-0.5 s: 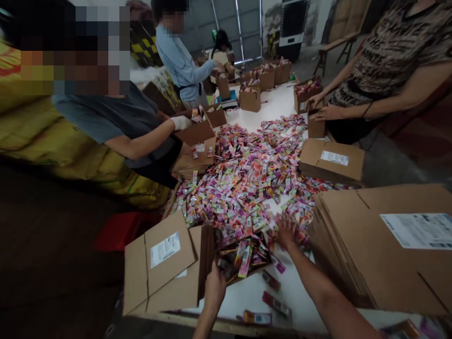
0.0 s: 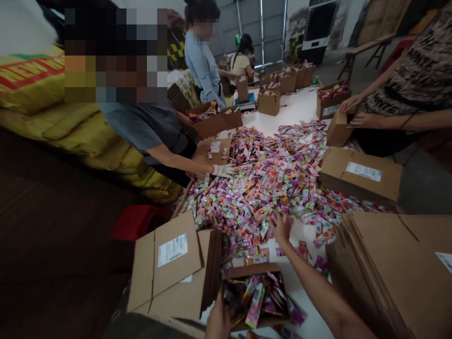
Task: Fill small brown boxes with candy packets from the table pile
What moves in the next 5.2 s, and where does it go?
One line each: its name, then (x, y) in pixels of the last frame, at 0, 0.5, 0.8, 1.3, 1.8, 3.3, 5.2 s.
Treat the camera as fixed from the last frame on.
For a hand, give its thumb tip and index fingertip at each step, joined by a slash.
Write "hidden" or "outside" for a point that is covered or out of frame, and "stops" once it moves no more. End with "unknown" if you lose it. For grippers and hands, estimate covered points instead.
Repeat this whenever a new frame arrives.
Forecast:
small brown cardboard box: (254, 298) (256, 290) (258, 286) (246, 288) (255, 290) (254, 291) (256, 281)
right hand: (270, 222)/(273, 212) (261, 218)/(254, 212) (266, 225)/(269, 213) (261, 295)/(247, 270) (277, 289)/(267, 287) (261, 292)/(257, 287) (286, 289)/(283, 285)

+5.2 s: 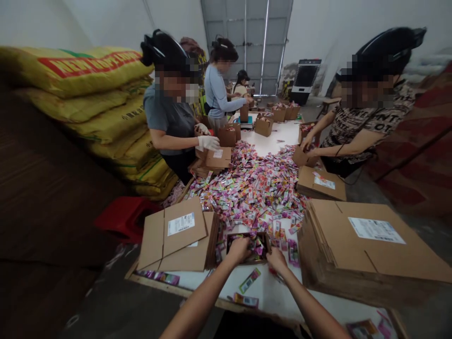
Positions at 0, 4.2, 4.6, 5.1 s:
small brown cardboard box: (247, 248) (284, 208) stops
small brown cardboard box: (367, 237) (264, 276) (267, 278) (271, 277)
left hand: (248, 253)/(249, 249) (251, 278)/(244, 258) unknown
right hand: (269, 254)/(267, 254) (285, 281)/(281, 259) (289, 281)/(284, 279) (287, 277)/(284, 267)

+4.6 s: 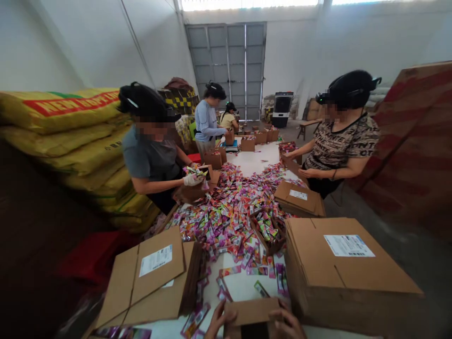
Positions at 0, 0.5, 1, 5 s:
small brown cardboard box: (253, 318) (257, 317) (259, 319) (228, 308)
right hand: (274, 319)/(272, 317) (274, 314)/(272, 302) (270, 312)/(276, 289) (257, 271)/(261, 263)

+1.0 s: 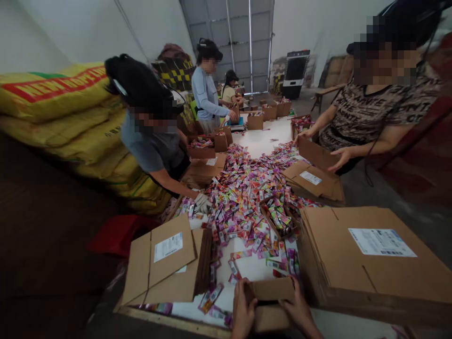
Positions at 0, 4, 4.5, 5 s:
small brown cardboard box: (270, 304) (239, 288) (240, 282) (250, 272)
left hand: (253, 299)/(247, 281) (230, 301)/(228, 300) unknown
right hand: (281, 299)/(286, 275) (267, 256)/(271, 247) (241, 257)/(241, 260) (245, 291)/(242, 274)

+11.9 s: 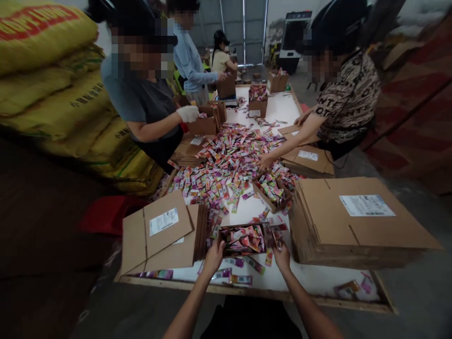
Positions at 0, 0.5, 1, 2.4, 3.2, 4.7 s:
small brown cardboard box: (242, 239) (242, 241) (242, 243) (238, 239) (250, 219) (254, 206)
handful of candy packets: (276, 238) (284, 234) (282, 240) (272, 224) hidden hidden
right hand: (273, 242)/(274, 243) (275, 240)/(278, 245) (274, 241)/(278, 243) (269, 227)/(268, 228) (260, 228)/(264, 236) (422, 247)/(426, 238)

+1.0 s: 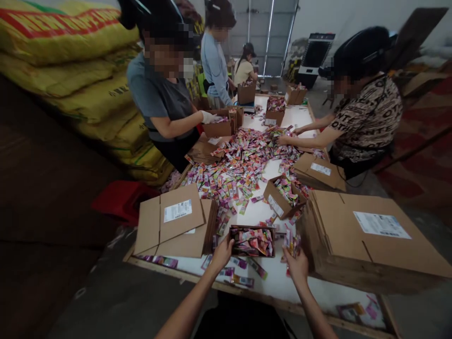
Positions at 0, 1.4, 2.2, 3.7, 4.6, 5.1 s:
small brown cardboard box: (252, 241) (249, 236) (263, 219) (267, 207) stops
small brown cardboard box: (374, 231) (374, 231) (374, 231) (374, 231) (295, 254) (268, 265)
handful of candy packets: (291, 245) (282, 228) hidden hidden hidden hidden
left hand: (232, 240)/(232, 232) (255, 249)/(256, 234) (241, 207)/(246, 204) (293, 220)/(285, 207) (249, 217)/(243, 210) (230, 237)/(226, 232)
right hand: (283, 244)/(286, 248) (280, 229)/(277, 231) (271, 230)/(273, 239) (440, 266)/(443, 260) unknown

